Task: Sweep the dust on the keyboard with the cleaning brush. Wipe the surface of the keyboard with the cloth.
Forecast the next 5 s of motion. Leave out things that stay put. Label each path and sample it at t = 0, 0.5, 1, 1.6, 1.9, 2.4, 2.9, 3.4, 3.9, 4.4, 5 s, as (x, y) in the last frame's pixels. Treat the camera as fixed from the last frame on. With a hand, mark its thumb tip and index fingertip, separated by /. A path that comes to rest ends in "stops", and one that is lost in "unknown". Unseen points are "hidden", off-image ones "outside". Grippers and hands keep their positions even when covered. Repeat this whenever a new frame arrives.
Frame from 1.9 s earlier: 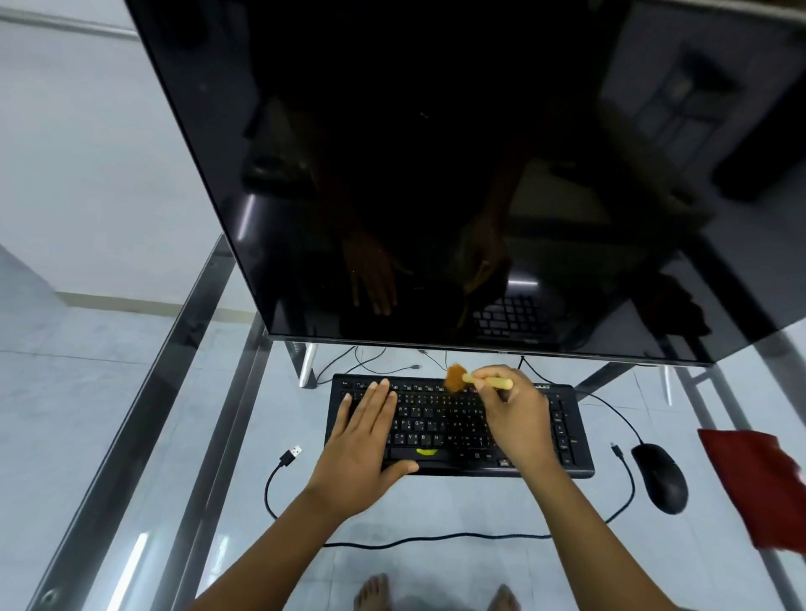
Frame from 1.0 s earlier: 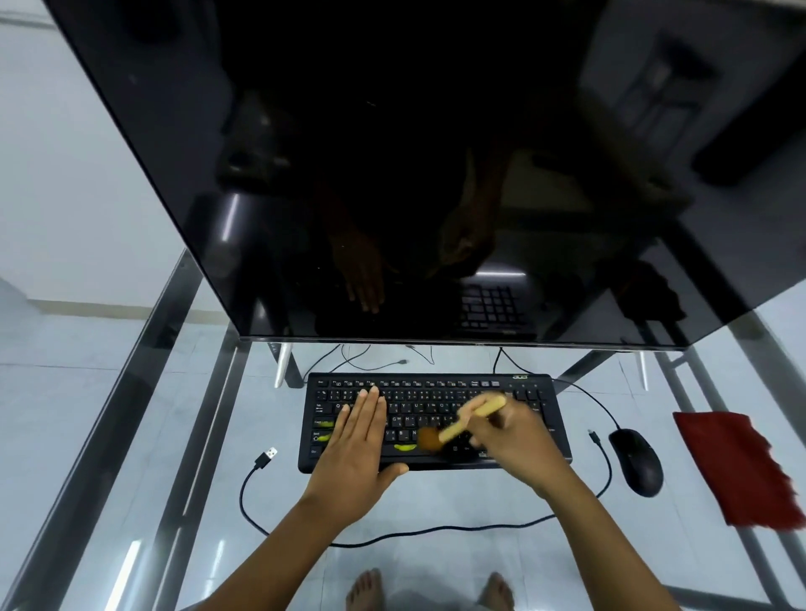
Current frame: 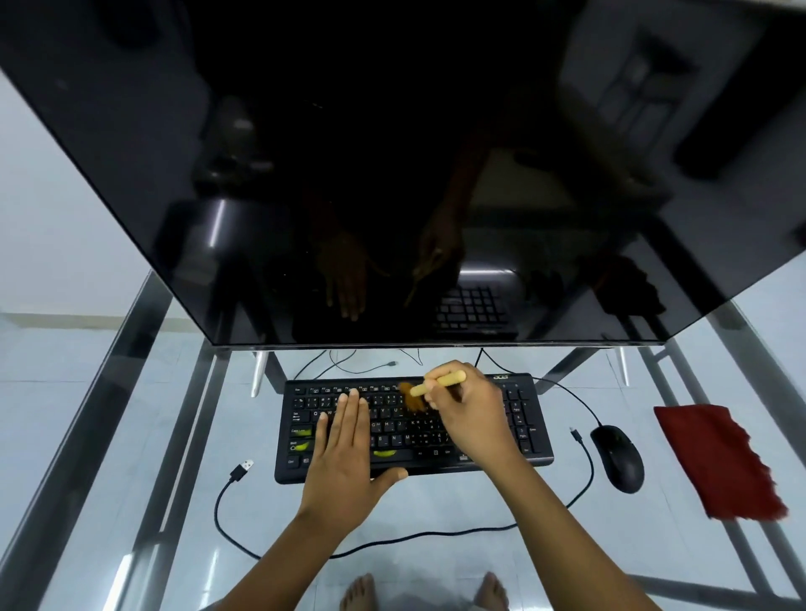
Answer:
yellow-handled cleaning brush: (433, 385) (421, 375) (485, 378) (542, 383) (544, 409) (583, 412) (660, 426) (662, 466) stops
red cloth: (720, 462) (720, 462) (720, 462) (720, 462) (720, 462) (720, 462) (720, 462) (720, 462) (704, 441) (503, 409) (499, 392)
left hand: (406, 466)/(362, 403) (405, 467)/(360, 404) (418, 463)/(379, 400) (487, 458)/(438, 389) (488, 453)/(437, 388) (507, 458)/(456, 381) (576, 447)/(536, 383) (641, 439)/(610, 387) (602, 437)/(570, 381) (464, 465)/(427, 382) (448, 457)/(423, 387)
right hand: (432, 381)/(427, 385) (423, 372)/(415, 375) (488, 381)/(478, 377) (554, 385)/(546, 385) (557, 408)/(550, 410) (584, 413)/(577, 415) (670, 438)/(679, 440) (697, 449)/(699, 442) (712, 410)/(705, 415) (487, 435)/(479, 417) (492, 381)/(490, 382)

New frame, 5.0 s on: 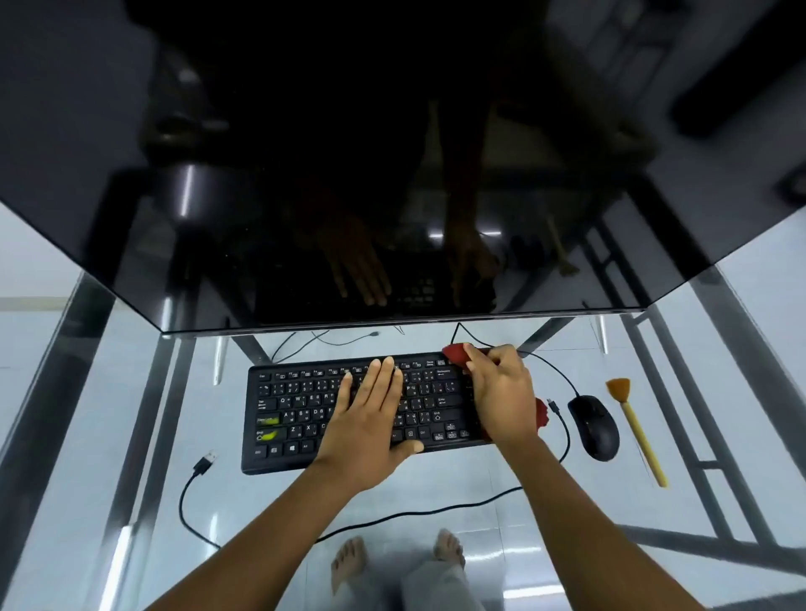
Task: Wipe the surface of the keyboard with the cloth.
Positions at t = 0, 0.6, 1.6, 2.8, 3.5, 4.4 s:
red cloth: (476, 368) (479, 356) (487, 380) (465, 390) (470, 388) (511, 418)
left hand: (424, 437)/(397, 366) (425, 438)/(392, 358) (420, 443)/(391, 360) (415, 453)/(388, 371) (416, 452)/(387, 379) (415, 448)/(387, 361)
right hand: (469, 357)/(467, 358) (467, 347)/(482, 350) (471, 366)/(478, 373) (428, 385)/(442, 398) (425, 374)/(426, 368) (507, 407)/(508, 383)

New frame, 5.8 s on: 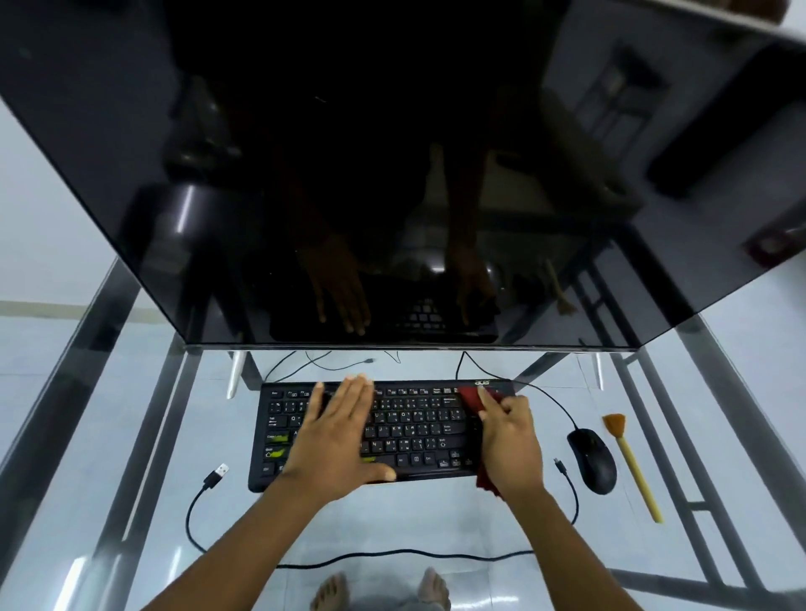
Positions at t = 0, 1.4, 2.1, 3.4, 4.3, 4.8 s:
red cloth: (484, 422) (404, 391) (420, 397) (288, 442) (295, 412) (292, 406)
left hand: (400, 469)/(369, 375) (359, 486)/(319, 408) (358, 483)/(318, 400) (289, 490)/(266, 384) (290, 493)/(260, 382) (290, 490)/(256, 380)
right hand: (457, 412)/(475, 414) (399, 390)/(403, 389) (404, 391)/(410, 383) (245, 463)/(278, 466) (254, 433)/(260, 432) (255, 402)/(284, 410)

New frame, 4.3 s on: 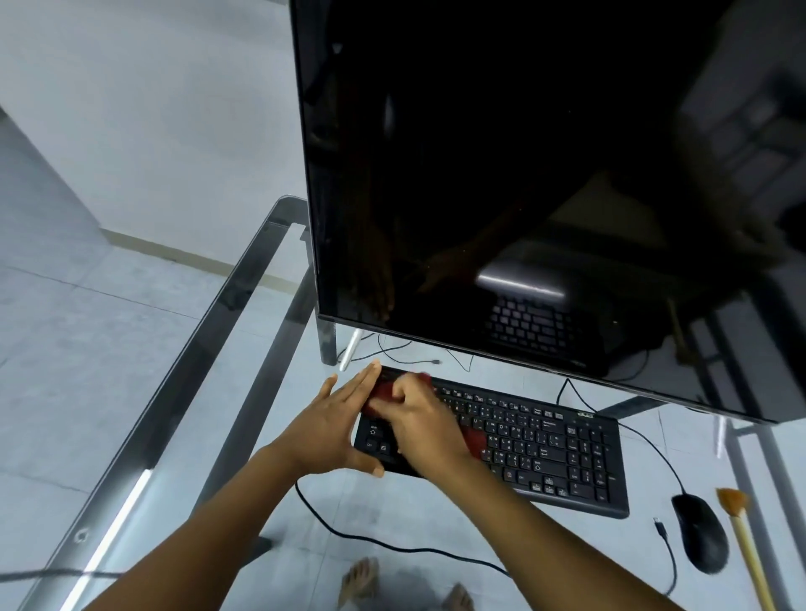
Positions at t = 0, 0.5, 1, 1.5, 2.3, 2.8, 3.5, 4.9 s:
red cloth: (409, 398) (406, 391) (440, 394) (391, 427) (436, 455) (418, 413) (405, 389) (406, 424)
right hand: (370, 407)/(377, 409) (375, 379)/(397, 394) (434, 378)/(432, 375) (372, 445)/(402, 428) (412, 487)/(407, 476) (398, 423)/(424, 418) (397, 390)/(384, 387) (402, 436)/(382, 423)

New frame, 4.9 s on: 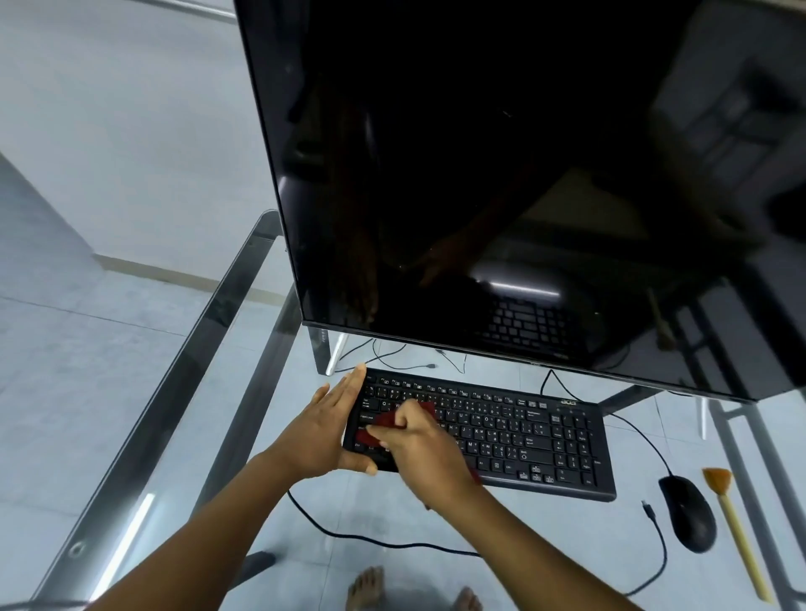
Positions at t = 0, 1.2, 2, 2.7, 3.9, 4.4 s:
red cloth: (393, 423) (436, 385) (539, 420) (512, 426) (524, 452) (546, 472)
left hand: (384, 469)/(363, 363) (381, 467)/(364, 366) (477, 454)/(470, 408) stops
right hand: (389, 435)/(370, 424) (422, 398)/(427, 396) (529, 412)/(547, 423) (515, 428)/(507, 418) (523, 443)/(537, 466) (543, 457)/(535, 434)

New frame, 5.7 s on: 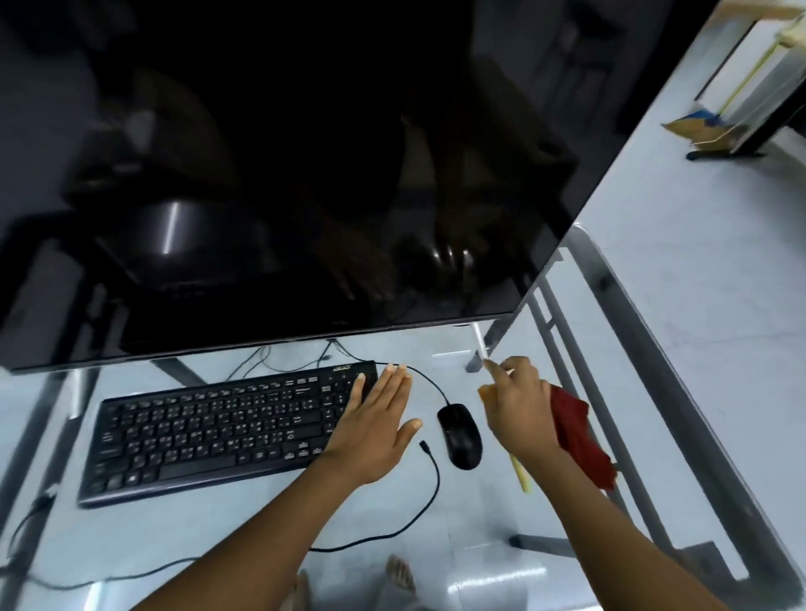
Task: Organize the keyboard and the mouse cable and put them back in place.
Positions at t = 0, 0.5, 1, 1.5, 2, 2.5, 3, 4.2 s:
black keyboard: (236, 430) (241, 430) (239, 416) (227, 384) (227, 378) (218, 379) stops
black wired mouse: (460, 436) (460, 436) (460, 436) (460, 436) (460, 436) (460, 436) (446, 399) (444, 353)
left hand: (417, 416)/(407, 369) (199, 452)/(140, 417) (162, 474)/(91, 427) (161, 428)/(86, 388) (152, 422)/(88, 390) (199, 421)/(169, 382) (286, 417)/(271, 378) (239, 409)/(219, 372)
right hand: (488, 394)/(489, 367) (339, 445)/(374, 379) (337, 446)/(362, 390) (331, 405)/(349, 363) (337, 397)/(359, 362) (389, 393)/(406, 363) (436, 414)/(444, 391) (386, 384)/(391, 360)

